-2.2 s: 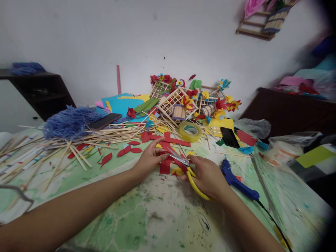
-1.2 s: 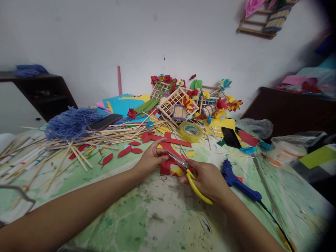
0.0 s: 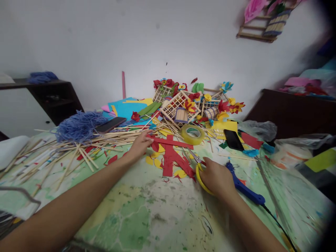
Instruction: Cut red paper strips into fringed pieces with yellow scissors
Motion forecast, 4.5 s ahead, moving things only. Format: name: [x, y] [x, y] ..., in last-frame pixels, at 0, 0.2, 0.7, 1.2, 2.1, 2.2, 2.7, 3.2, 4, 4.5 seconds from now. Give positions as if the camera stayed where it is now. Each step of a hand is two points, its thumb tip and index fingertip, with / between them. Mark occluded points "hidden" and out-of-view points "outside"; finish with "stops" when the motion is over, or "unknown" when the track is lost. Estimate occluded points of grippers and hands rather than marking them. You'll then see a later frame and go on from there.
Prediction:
red paper leaf cutout: [152, 138] [147, 134] [142, 139] [138, 145] stops
long red paper strip: [169, 156] [169, 156] [169, 156] [169, 156] [178, 158] [197, 160] [180, 162] [177, 158] [177, 160] [183, 164]
left hand: [155, 140]/[154, 130] [149, 138]/[151, 129] [134, 125]/[138, 120] [165, 180]/[172, 168] [174, 168]/[177, 170] [170, 162]/[173, 163] [177, 161]/[183, 169] [181, 169]/[183, 171] [182, 175]/[186, 175] [184, 176]/[190, 168]
right hand: [200, 168]/[203, 165] [200, 167]/[203, 162] [198, 167]/[201, 159] [201, 168]/[201, 161] [195, 166]/[192, 168] [217, 156]/[215, 157] [190, 181]/[185, 181] [180, 177]/[180, 178] [181, 175]/[185, 180] [182, 173]/[186, 177]

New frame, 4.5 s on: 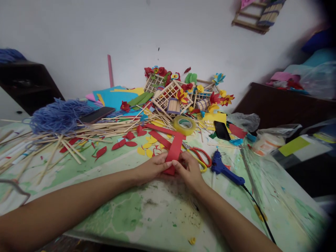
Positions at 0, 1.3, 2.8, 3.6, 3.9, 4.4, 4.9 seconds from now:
yellow and red handled scissors: [192, 153] [192, 153] [192, 153] [198, 146] [199, 145] [189, 155] [188, 157]
long red paper strip: [174, 152] [178, 150] [171, 149] [155, 128] [158, 127] [161, 135] [159, 141]
left hand: [175, 163]/[181, 157] [176, 167]/[179, 162] [169, 158]/[167, 158] [158, 124]/[159, 118] [170, 116]/[166, 109] [175, 130]/[174, 126] [173, 133]/[170, 132]
right hand: [173, 161]/[177, 164] [175, 158]/[176, 169] [183, 154]/[183, 162] [204, 154]/[206, 144] [196, 149]/[194, 140] [192, 158]/[181, 157] [195, 154]/[175, 156]

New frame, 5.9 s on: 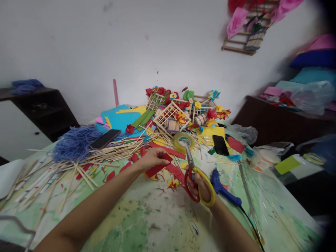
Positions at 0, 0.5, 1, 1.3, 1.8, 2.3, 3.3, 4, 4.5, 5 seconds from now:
long red paper strip: [158, 167] [164, 167] [163, 166] [166, 164] [181, 192] stops
left hand: [171, 164]/[169, 162] [172, 153]/[170, 152] [171, 154]/[169, 152] [167, 152]/[166, 150] [184, 173]/[183, 169] [183, 180]/[185, 172] [188, 180]/[185, 170] [187, 178]/[185, 169] stops
right hand: [195, 175]/[185, 171] [187, 176]/[184, 169] [188, 174]/[190, 165] [192, 177]/[193, 166] [185, 179]/[181, 178] [183, 180]/[183, 180] [185, 175]/[186, 179] [185, 175]/[186, 174] [183, 177]/[183, 173] [182, 177]/[183, 179]

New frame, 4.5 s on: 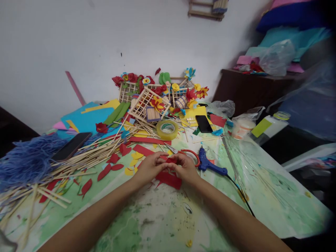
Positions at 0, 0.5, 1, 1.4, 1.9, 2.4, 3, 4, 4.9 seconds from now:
yellow and red handled scissors: [182, 153] [182, 153] [182, 153] [182, 153] [182, 153] [182, 153] [182, 153] [182, 153] [175, 157]
small folded red paper piece: [167, 160] [169, 161] [168, 161] [170, 164] [163, 159] [167, 160] [162, 157] [166, 161] [153, 152]
left hand: [170, 164]/[169, 156] [170, 164]/[169, 155] [170, 164]/[169, 156] [169, 163]/[165, 173] [165, 160]/[159, 169] [169, 165]/[164, 171] [161, 158]/[158, 166] [165, 163]/[165, 161] [156, 153]/[154, 151]
right hand: [168, 164]/[169, 160] [168, 164]/[169, 165] [168, 163]/[173, 170] [170, 160]/[176, 169] [188, 146]/[184, 156] [170, 161]/[170, 167] [184, 148]/[179, 152] [174, 158]/[173, 162] [186, 163]/[184, 153]

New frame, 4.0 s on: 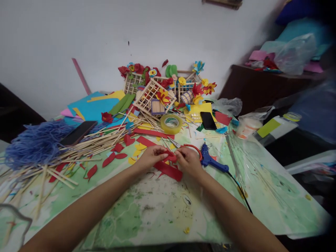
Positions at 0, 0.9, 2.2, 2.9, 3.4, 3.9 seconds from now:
yellow and red handled scissors: [184, 148] [177, 150] [171, 154] stops
small folded red paper piece: [169, 154] [157, 144] [154, 142] [154, 144] [153, 141] [152, 140]
left hand: [168, 156]/[168, 154] [160, 146]/[157, 143] [160, 145]/[157, 137] [160, 145]/[157, 137] [159, 144]/[155, 136] [156, 141]/[151, 134]
right hand: [176, 152]/[176, 155] [188, 158]/[187, 148] [174, 164]/[173, 148] [173, 164]/[172, 150] [172, 164]/[172, 155] [171, 163]/[174, 158]

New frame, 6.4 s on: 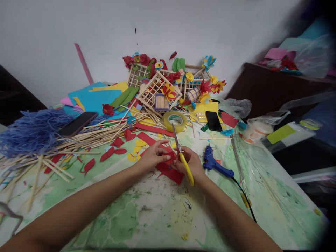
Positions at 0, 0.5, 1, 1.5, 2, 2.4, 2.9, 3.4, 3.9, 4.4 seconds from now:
small folded red paper piece: [169, 153] [160, 142] [159, 142] [159, 142] [157, 140] [157, 139] [156, 141] [158, 143] [158, 143] [170, 156]
left hand: [173, 158]/[170, 142] [162, 143]/[157, 131] [163, 145]/[159, 132] [164, 145]/[160, 132] [161, 142]/[157, 129] [160, 141]/[156, 129] [159, 141]/[154, 129] [162, 144]/[158, 131] [163, 145]/[159, 131] [175, 168]/[174, 146]
right hand: [172, 162]/[174, 152] [177, 160]/[180, 148] [175, 164]/[177, 150] [175, 164]/[176, 153] [176, 162]/[179, 157] [176, 162]/[179, 160] [175, 164]/[179, 159] [173, 164]/[177, 158] [175, 161]/[178, 158] [176, 162]/[173, 149]

